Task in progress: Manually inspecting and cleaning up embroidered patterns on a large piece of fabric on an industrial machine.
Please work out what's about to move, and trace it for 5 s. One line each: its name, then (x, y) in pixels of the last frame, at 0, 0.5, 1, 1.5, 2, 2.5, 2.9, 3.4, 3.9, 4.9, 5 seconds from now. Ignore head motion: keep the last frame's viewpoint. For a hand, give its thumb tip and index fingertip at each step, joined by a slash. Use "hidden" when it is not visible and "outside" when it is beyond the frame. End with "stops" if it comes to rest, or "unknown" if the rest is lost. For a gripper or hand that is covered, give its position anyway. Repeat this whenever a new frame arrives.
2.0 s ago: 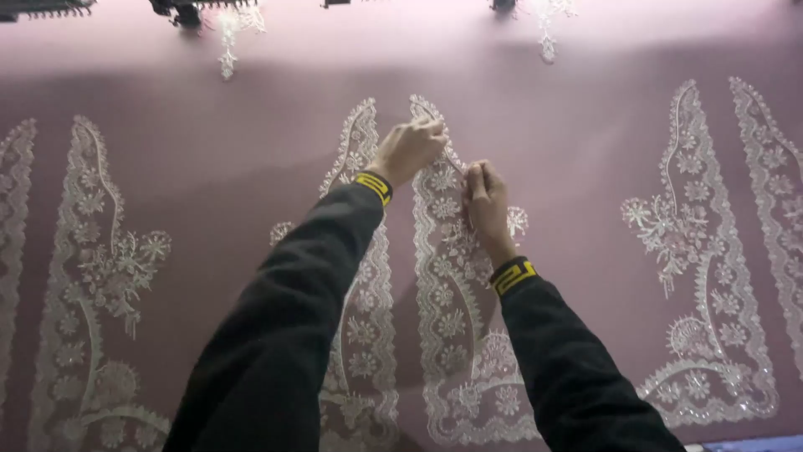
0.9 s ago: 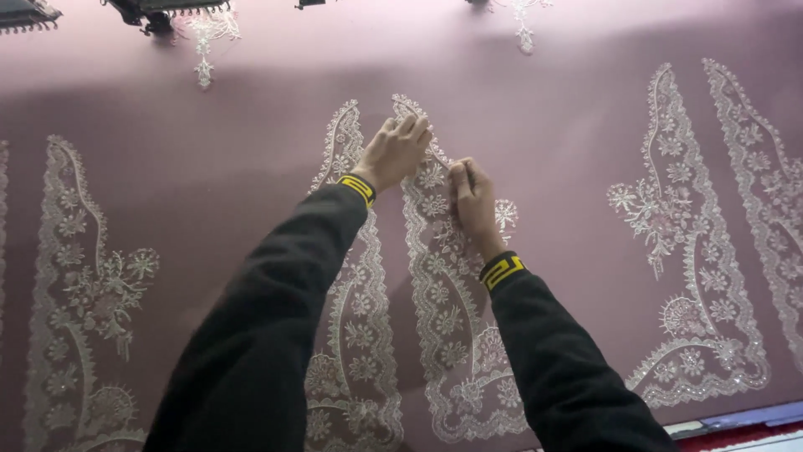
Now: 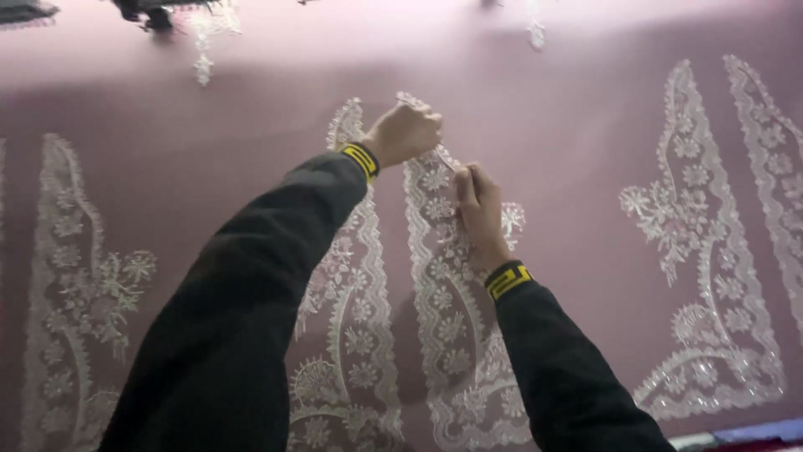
left hand: (432, 138)/(428, 142) (419, 137)/(427, 127) (423, 200)/(425, 196) (418, 227)/(422, 229) (415, 243)/(416, 240) (414, 249)/(416, 243) (412, 239)/(418, 236) stops
right hand: (460, 170)/(454, 190) (455, 159)/(445, 165) (442, 151)/(445, 155) (435, 139)/(443, 143) (438, 146)/(439, 148) (437, 142)/(439, 145) (423, 139)/(442, 138) (427, 135)/(431, 136) (430, 140)/(426, 138) (427, 140)/(429, 140) (431, 136)/(437, 138)

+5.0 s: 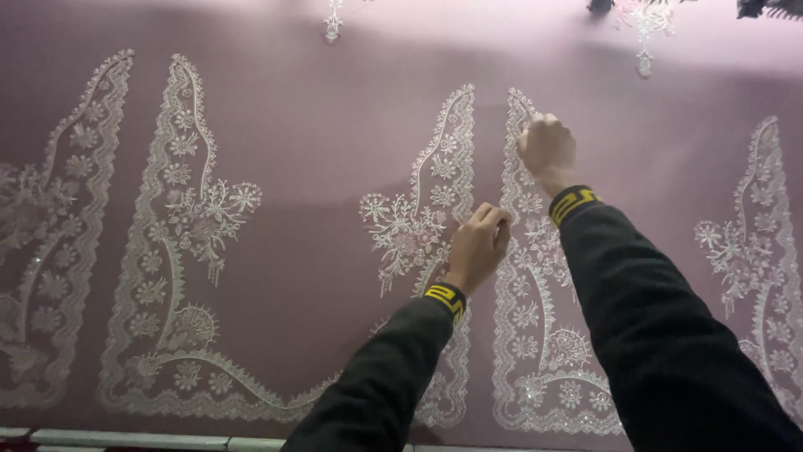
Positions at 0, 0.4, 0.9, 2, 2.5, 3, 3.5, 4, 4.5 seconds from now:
left hand: (506, 225)/(511, 222) (506, 224)/(510, 220) (506, 225)/(510, 224) (503, 224)/(509, 221) (506, 230)/(508, 221) (530, 291)/(534, 285) (575, 397)/(584, 368) outside outside
right hand: (531, 133)/(533, 136) (528, 134)/(530, 139) (528, 135)/(532, 136) (522, 146)/(517, 139) (523, 189)/(515, 185) (513, 282)/(509, 266) (569, 359)/(559, 356) outside outside

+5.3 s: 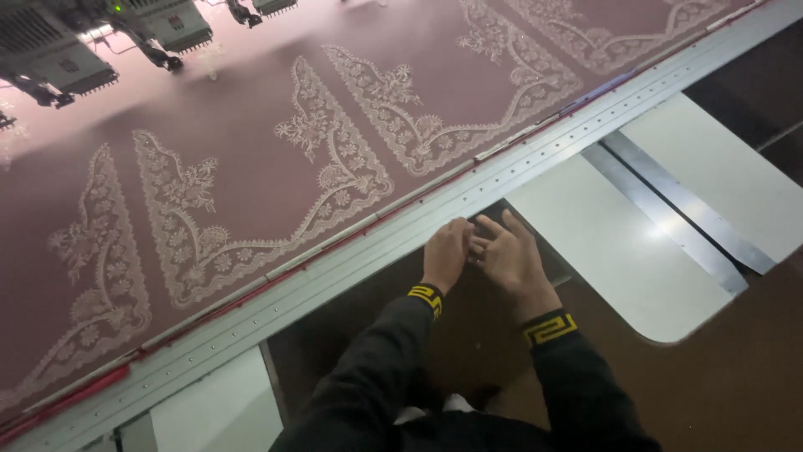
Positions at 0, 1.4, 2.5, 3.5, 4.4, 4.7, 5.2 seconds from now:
left hand: (473, 227)/(465, 237) (504, 405)/(501, 348) (633, 224)/(599, 192) (553, 108)/(537, 88) (508, 37)/(494, 22) (506, 19)/(491, 10) (478, 5)/outside
right hand: (507, 209)/(481, 218) (509, 401)/(537, 373) (640, 228)/(652, 194) (567, 95)/(562, 79) (508, 37)/(504, 19) (506, 18)/(502, 1) outside

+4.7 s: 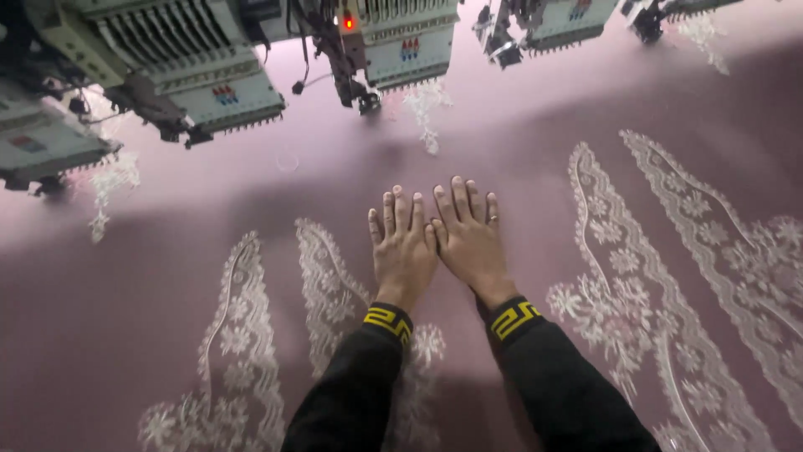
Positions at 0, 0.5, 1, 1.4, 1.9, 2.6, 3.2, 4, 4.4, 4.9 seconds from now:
thin embroidery thread: hidden hidden hidden hidden (388, 82) (390, 83) (390, 78) (412, 94) (416, 98) (416, 112)
left hand: (431, 228)/(418, 198) (406, 176)/(392, 149) (392, 148)/(397, 140) (391, 128)/(395, 132) (390, 123)/(403, 121) (386, 114)/(402, 113) (388, 106)/(398, 95) (405, 117)/(415, 127) (413, 102)/(416, 87) (409, 115)/(417, 113)
right hand: (432, 224)/(437, 190) (408, 171)/(413, 141) (407, 145)/(406, 144) (406, 121)/(408, 111) (399, 72)/(395, 71) (393, 43)/(392, 45) (393, 51)/(385, 55) (416, 89)/(401, 81) (423, 93)/(421, 103) (421, 111)/(421, 116)

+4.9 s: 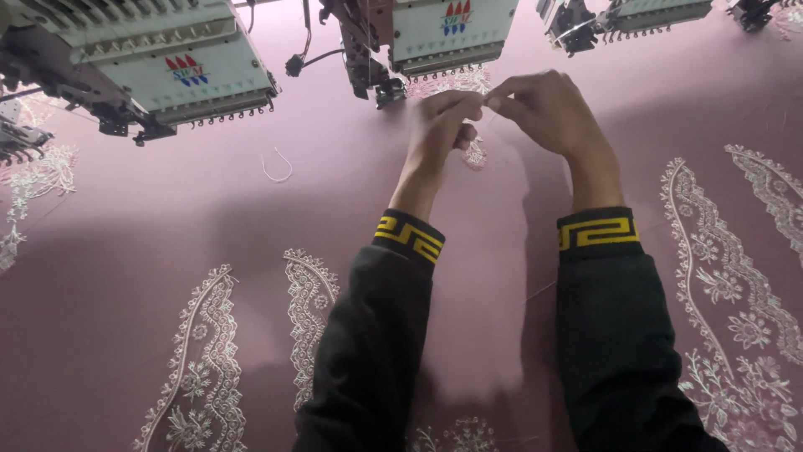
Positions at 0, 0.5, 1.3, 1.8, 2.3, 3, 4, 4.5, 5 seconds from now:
thin embroidery thread: (484, 102) (481, 89) (482, 73) (485, 61) (480, 58) (482, 60) (479, 66) (479, 63) (473, 92)
left hand: (478, 105)/(487, 103) (473, 89)/(471, 109) (472, 83)/(471, 84) (488, 77)/(485, 71) (469, 68)/(472, 68) (481, 80)/(485, 72) (474, 79)/(480, 72) (481, 66)/(491, 68) (489, 139)/(475, 112)
right hand: (491, 101)/(488, 107) (487, 78)/(490, 98) (489, 46)/(482, 62) (491, 45)/(485, 53) (488, 40)/(478, 46) (488, 29)/(481, 46) (481, 53)/(481, 65) (484, 52)/(487, 71) (471, 81)/(471, 77)

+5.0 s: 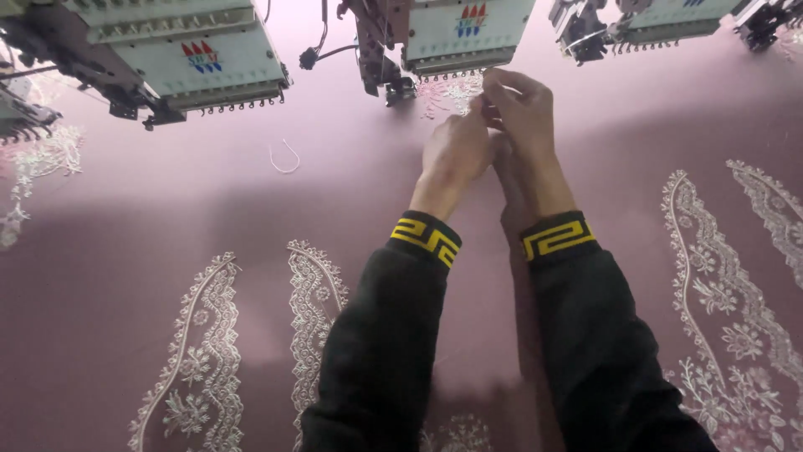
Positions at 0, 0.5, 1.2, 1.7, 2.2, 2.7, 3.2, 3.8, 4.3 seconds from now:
thin embroidery thread: (483, 92) (488, 118) (503, 98) (497, 101) (481, 113) (479, 108) (488, 104) (479, 108) (486, 106)
left hand: (497, 140)/(483, 112) (479, 108)/(481, 103) (490, 91)/(505, 105) (486, 105)/(485, 119) (471, 112)/(472, 122) (462, 103)/(463, 119) (476, 102)/(483, 104) (468, 102)/(464, 124) (473, 105)/(483, 103)
right hand: (483, 80)/(482, 77) (501, 123)/(490, 127) (513, 93)/(502, 93) (506, 107)/(502, 106) (487, 112)/(488, 119) (488, 103)/(486, 112) (494, 101)/(503, 111) (484, 102)/(491, 114) (492, 99)/(495, 107)

